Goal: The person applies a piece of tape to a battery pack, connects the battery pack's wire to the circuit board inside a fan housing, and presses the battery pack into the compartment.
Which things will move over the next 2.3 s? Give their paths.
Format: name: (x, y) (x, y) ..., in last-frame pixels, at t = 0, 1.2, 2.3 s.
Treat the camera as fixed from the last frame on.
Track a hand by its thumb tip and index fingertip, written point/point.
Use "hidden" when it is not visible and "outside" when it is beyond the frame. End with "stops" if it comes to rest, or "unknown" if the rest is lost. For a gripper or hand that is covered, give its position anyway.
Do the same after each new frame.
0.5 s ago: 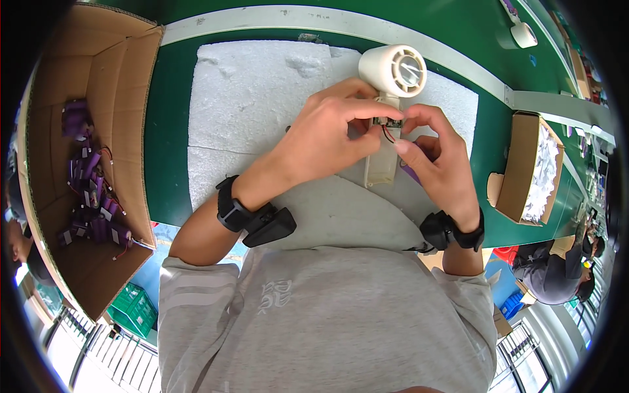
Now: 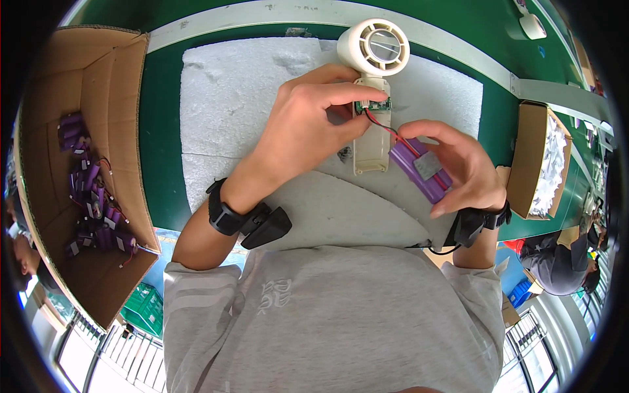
purple battery pack with wires: (421, 170) (376, 157) (373, 144)
right hand: (431, 214)/(402, 125) (382, 182)/(377, 124) (377, 170)/(384, 136)

